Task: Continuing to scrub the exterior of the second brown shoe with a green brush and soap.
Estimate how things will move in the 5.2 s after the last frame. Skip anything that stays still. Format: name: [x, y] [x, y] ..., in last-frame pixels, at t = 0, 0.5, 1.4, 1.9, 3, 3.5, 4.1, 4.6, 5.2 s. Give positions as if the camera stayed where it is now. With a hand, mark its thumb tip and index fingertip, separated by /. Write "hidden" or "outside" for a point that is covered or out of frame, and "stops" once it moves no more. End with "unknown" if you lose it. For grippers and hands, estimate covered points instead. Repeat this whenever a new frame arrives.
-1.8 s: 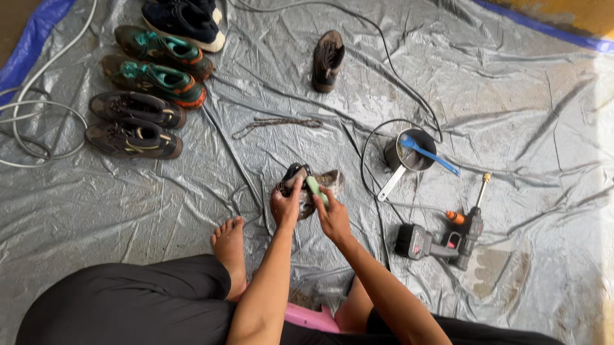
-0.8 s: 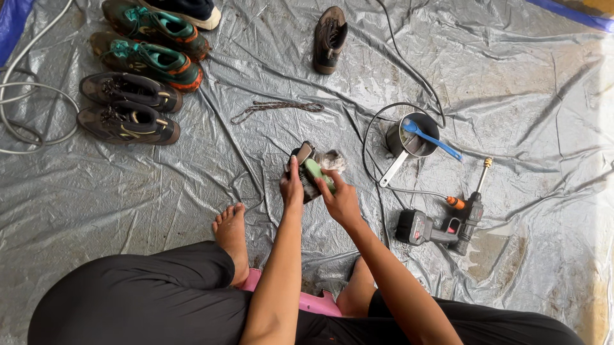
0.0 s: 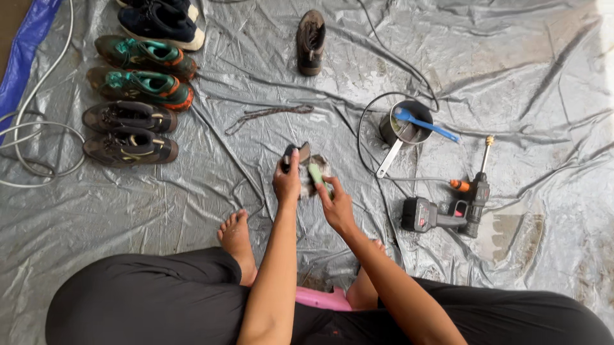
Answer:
soapy brown shoe: [304, 172] [297, 176] [303, 174] [300, 168] [304, 184] [309, 183] [308, 184] [305, 185] [303, 187]
green scrub brush: [319, 177] [307, 177] [323, 168] [295, 186] [311, 170] [319, 176] [326, 180] [325, 184] [329, 189]
left hand: [297, 152]/[290, 160] [287, 156]/[285, 181] [294, 159]/[300, 184] [284, 162]/[305, 182] [280, 176]/[312, 193] [285, 178]/[317, 191] [282, 187]/[310, 197] [302, 188]/[310, 197] [305, 189]/[311, 198]
right hand: [319, 190]/[321, 186] [303, 188]/[308, 181] [319, 179]/[323, 175] [297, 201]/[299, 191] [312, 183]/[316, 177] [318, 190]/[319, 179] [326, 187]/[329, 179] [332, 193]/[334, 189] [339, 188]/[337, 205]

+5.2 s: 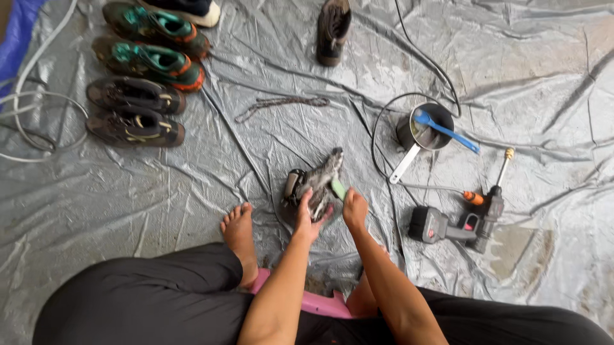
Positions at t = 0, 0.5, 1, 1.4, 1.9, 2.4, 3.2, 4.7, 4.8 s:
soapy brown shoe: [314, 185] [315, 186] [317, 187] [318, 186] [314, 187] [315, 186] [319, 186] [320, 172] [324, 173]
green scrub brush: [340, 190] [333, 183] [336, 190] [341, 183] [340, 196] [332, 185] [342, 188] [330, 172] [314, 184]
left hand: [315, 188]/[320, 197] [315, 189]/[318, 199] [322, 193]/[319, 202] [321, 189]/[322, 199] [317, 192]/[320, 202] [318, 188]/[322, 198] [323, 192]/[322, 201] [316, 174]/[311, 185] [307, 169]/[306, 179]
right hand: [351, 190]/[346, 207] [343, 176]/[336, 192] [348, 186]/[343, 203] [352, 179]/[345, 194] [353, 197]/[348, 213] [345, 181]/[340, 197] [357, 185]/[348, 199] [329, 183]/[341, 177] [318, 194]/[321, 184]

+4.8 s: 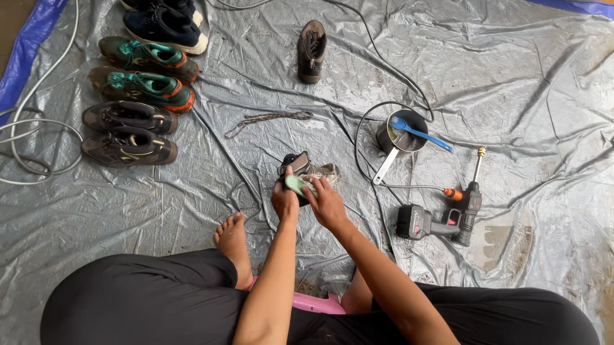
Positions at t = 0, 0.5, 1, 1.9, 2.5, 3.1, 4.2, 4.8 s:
green scrub brush: [298, 186] [325, 175] [318, 181] [330, 172] [329, 173] [303, 180] [312, 167] [294, 173]
left hand: [291, 171]/[291, 182] [289, 178]/[289, 189] [291, 172]/[290, 184] [298, 165]/[297, 175] [299, 160]/[311, 172] [300, 152]/[290, 166] [296, 157]/[292, 163] [291, 158]/[299, 168]
right hand: [303, 194]/[305, 185] [324, 185]/[327, 181] [317, 194]/[320, 188] [326, 182]/[330, 176] [326, 183]/[330, 178] [305, 193]/[306, 185] [311, 176]/[313, 169] [293, 186]/[296, 178]

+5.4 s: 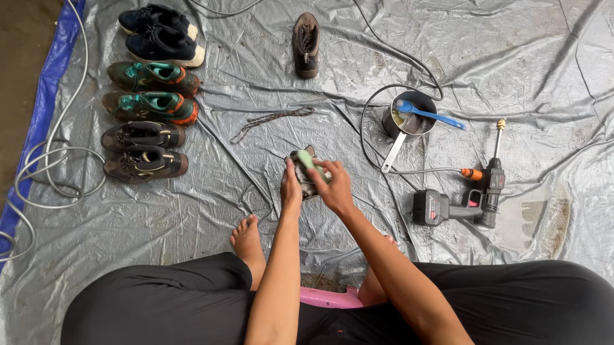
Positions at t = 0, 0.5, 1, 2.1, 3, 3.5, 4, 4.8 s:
soapy brown shoe: [304, 174] [307, 171] [313, 179] [314, 189] [318, 179] [315, 185] [315, 190] [315, 190]
green scrub brush: [310, 164] [306, 180] [331, 175] [345, 180] [320, 191] [337, 181] [342, 177] [331, 176]
left hand: [293, 163]/[301, 169] [286, 157]/[292, 164] [298, 161]/[298, 169] [299, 179]/[301, 195] [309, 176]/[299, 193] [308, 185]/[289, 199] [303, 189]/[292, 203] [304, 188]/[294, 204]
right hand: [308, 174]/[312, 166] [305, 192]/[307, 185] [328, 185]/[333, 178] [341, 187]/[347, 184] [315, 203]/[317, 193] [333, 191]/[336, 184] [340, 191]/[342, 181] [333, 189]/[334, 181]

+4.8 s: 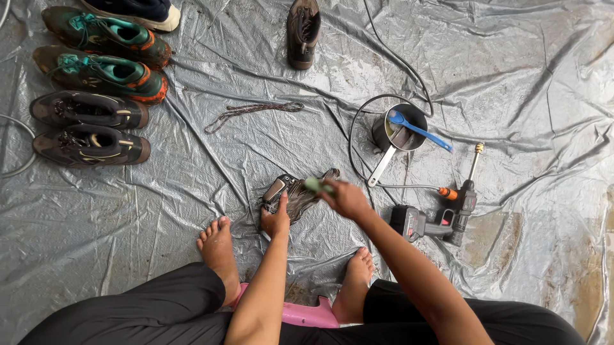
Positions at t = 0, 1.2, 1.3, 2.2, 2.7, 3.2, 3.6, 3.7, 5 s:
green scrub brush: [318, 186] [344, 170] [315, 188] [330, 175] [320, 193] [343, 171] [330, 179] [322, 192] [320, 190]
right hand: [319, 200]/[320, 191] [337, 179]/[342, 174] [314, 200]/[314, 190] [328, 190]/[330, 181] [322, 206]/[322, 197] [337, 184]/[342, 177] [329, 197]/[332, 187] [322, 205]/[323, 197] [320, 203]/[321, 196]

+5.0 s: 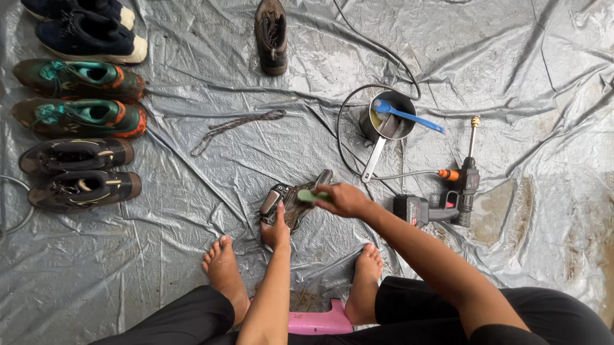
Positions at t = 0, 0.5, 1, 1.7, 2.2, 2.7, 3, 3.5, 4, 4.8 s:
green scrub brush: [312, 196] [337, 163] [384, 110] [321, 186] [331, 173] [307, 211] [311, 203] [324, 186] [325, 180] [312, 199]
left hand: [283, 204]/[268, 219] [282, 206]/[267, 220] [238, 241]/[229, 231] [282, 207]/[268, 220] stops
right hand: [314, 209]/[315, 201] [334, 174]/[338, 167] [382, 121]/[390, 111] [330, 201]/[325, 184] [328, 185]/[332, 177] [316, 215]/[316, 207] [318, 218]/[317, 209] [325, 202]/[327, 194] [327, 198]/[327, 188] [320, 214]/[318, 206]

